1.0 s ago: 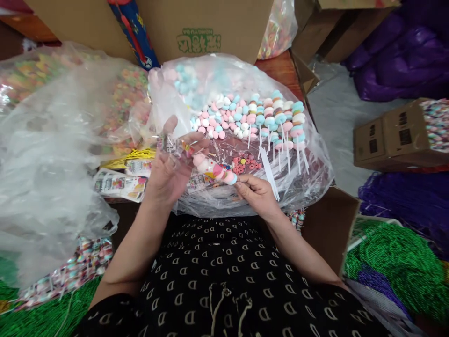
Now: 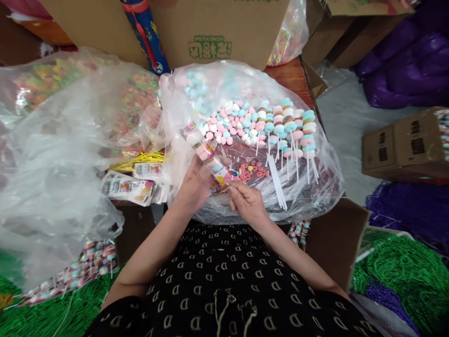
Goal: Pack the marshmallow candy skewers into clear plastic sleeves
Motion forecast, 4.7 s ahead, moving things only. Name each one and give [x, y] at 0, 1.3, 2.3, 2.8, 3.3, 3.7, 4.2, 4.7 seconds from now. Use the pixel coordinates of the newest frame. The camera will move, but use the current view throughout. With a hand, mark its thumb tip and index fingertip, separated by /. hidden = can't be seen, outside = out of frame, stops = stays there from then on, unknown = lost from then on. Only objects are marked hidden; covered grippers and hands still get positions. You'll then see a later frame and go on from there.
marshmallow skewer with blue bottom candy: [213, 163] [200, 154] [200, 161] [162, 156] [82, 162] [90, 159] [92, 158] [117, 148]
clear printed plastic sleeve: [207, 155] [197, 151] [201, 159] [162, 153] [80, 159] [87, 157] [89, 155] [115, 145]
gold twist tie: hidden hidden hidden hidden hidden hidden [160, 154] [132, 169]
left hand: [215, 161]/[219, 150] [199, 152]/[210, 146] [203, 182]/[208, 182] [163, 177]/[168, 185] [98, 166]/[109, 180] [105, 166]/[115, 179] [104, 165]/[115, 178] [135, 160]/[133, 170]
right hand: [224, 188]/[217, 190] [224, 178]/[214, 168] [184, 173]/[186, 160] [142, 166]/[154, 157] [167, 158]/[168, 160] [166, 154]/[166, 154] [169, 150]/[167, 156] [139, 162]/[140, 162]

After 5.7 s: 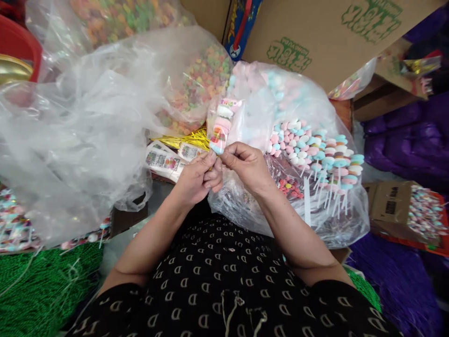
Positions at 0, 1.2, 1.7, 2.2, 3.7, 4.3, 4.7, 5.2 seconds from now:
marshmallow skewer with blue bottom candy: [222, 129] [224, 121] [241, 161] [244, 158] hidden hidden hidden hidden
clear printed plastic sleeve: [223, 125] [224, 117] [241, 161] [244, 160] hidden hidden hidden hidden
gold twist tie: [219, 156] [222, 150] [246, 134] [253, 146] hidden hidden hidden hidden
clear printed plastic sleeve: hidden hidden hidden hidden [263, 182] [278, 166] [287, 169] [292, 174]
left hand: [219, 147]/[217, 169] [220, 145]/[222, 155] [205, 139]/[227, 169] [249, 166]/[241, 151] [257, 180]/[256, 175] [272, 169]/[263, 163] [278, 168]/[261, 173] [286, 174]/[273, 181]
right hand: [216, 153]/[222, 159] [225, 152]/[222, 159] [246, 132]/[246, 139] [251, 147]/[255, 158] [344, 237]/[336, 230] [289, 167]/[285, 171] [294, 174]/[287, 173] [307, 178]/[294, 182]

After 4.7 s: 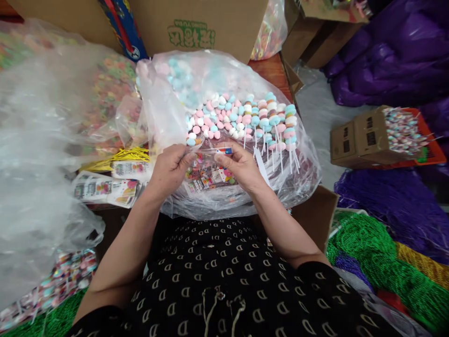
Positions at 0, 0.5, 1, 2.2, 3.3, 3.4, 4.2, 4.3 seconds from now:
clear printed plastic sleeve: [209, 152] [214, 154] [216, 147] [188, 142] [216, 148] [214, 150] [195, 151] [194, 151]
marshmallow skewer with pink bottom candy: [248, 110] [248, 110] [248, 110] [252, 116] [263, 76] [256, 83] [233, 151] [233, 153]
left hand: [196, 154]/[187, 165] [205, 157]/[200, 168] unknown
right hand: [215, 153]/[216, 154] [225, 153]/[226, 159] [233, 143]/[233, 150] [258, 141]/[254, 144] [243, 139]/[237, 147] [236, 142]/[231, 150] [256, 176]/[253, 182] [255, 178]/[252, 185]

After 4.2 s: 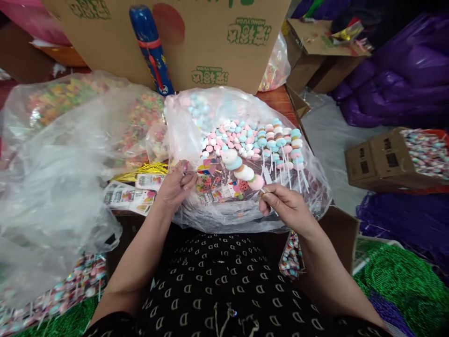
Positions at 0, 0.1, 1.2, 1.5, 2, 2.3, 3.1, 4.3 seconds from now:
clear printed plastic sleeve: [208, 168] [208, 167] [220, 185] [217, 180] [208, 172] [207, 173] [208, 169] [207, 152]
marshmallow skewer with pink bottom candy: [242, 169] [242, 171] [235, 188] [231, 184] [222, 178] [215, 177] [213, 172] [211, 159]
left hand: [191, 156]/[183, 174] [192, 157]/[183, 175] [213, 179]/[209, 183] [198, 162]/[210, 161] [210, 153]/[213, 158] [219, 161]/[220, 171] [231, 171]/[229, 175] [228, 176]/[225, 176]
right hand: [263, 193]/[260, 199] [262, 195]/[260, 201] [269, 193]/[265, 198] [259, 195]/[257, 204] [243, 198]/[239, 198] [237, 195]/[231, 203] [231, 191]/[228, 194] [224, 190]/[222, 198]

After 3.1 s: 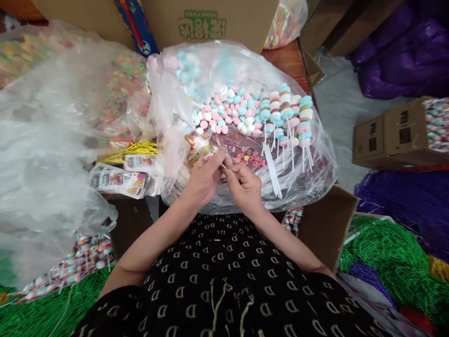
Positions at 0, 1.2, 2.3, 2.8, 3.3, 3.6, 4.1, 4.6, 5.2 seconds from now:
clear printed plastic sleeve: [199, 147] [197, 126] [214, 141] [215, 143] [218, 143] [220, 144] [223, 144] [228, 143] [229, 144]
marshmallow skewer with pink bottom candy: [202, 149] [199, 131] [214, 143] [215, 145] [217, 146] [219, 146] [222, 146] [226, 147] [227, 147]
left hand: [225, 148]/[224, 153] [222, 154]/[220, 155] [224, 166]/[216, 177] [224, 165]/[215, 178] [223, 163]/[217, 172] [222, 163]/[214, 172] [220, 161]/[212, 178] [224, 160]/[216, 171] [221, 158]/[210, 177]
right hand: [226, 172]/[224, 175] [219, 171]/[217, 179] [226, 160]/[217, 162] [225, 163]/[220, 167] [225, 169]/[223, 172] [227, 167]/[224, 169] [227, 171]/[225, 172] stops

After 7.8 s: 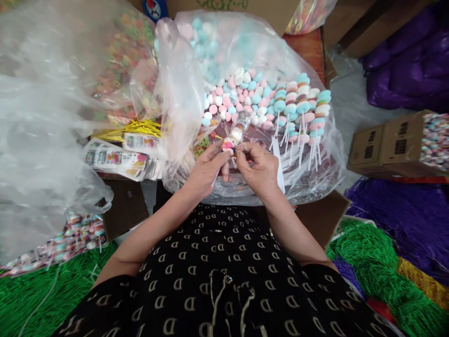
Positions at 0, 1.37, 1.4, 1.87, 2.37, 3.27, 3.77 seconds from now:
clear printed plastic sleeve: [236, 134] [231, 134] [231, 134] [229, 136] [236, 129] [202, 106] [203, 100]
marshmallow skewer with pink bottom candy: [235, 136] [231, 136] [231, 136] [229, 138] [234, 132] [205, 113] [206, 108]
left hand: [234, 150]/[233, 143] [229, 154]/[231, 140] [229, 153]/[231, 140] [230, 153]/[231, 142] [229, 141]/[227, 138] [214, 144]/[207, 155] [210, 133]/[208, 139]
right hand: [239, 152]/[233, 151] [234, 152]/[229, 149] [234, 152]/[229, 150] [234, 154]/[231, 155] [236, 156]/[232, 157] [220, 147]/[217, 155] [224, 149]/[221, 151]

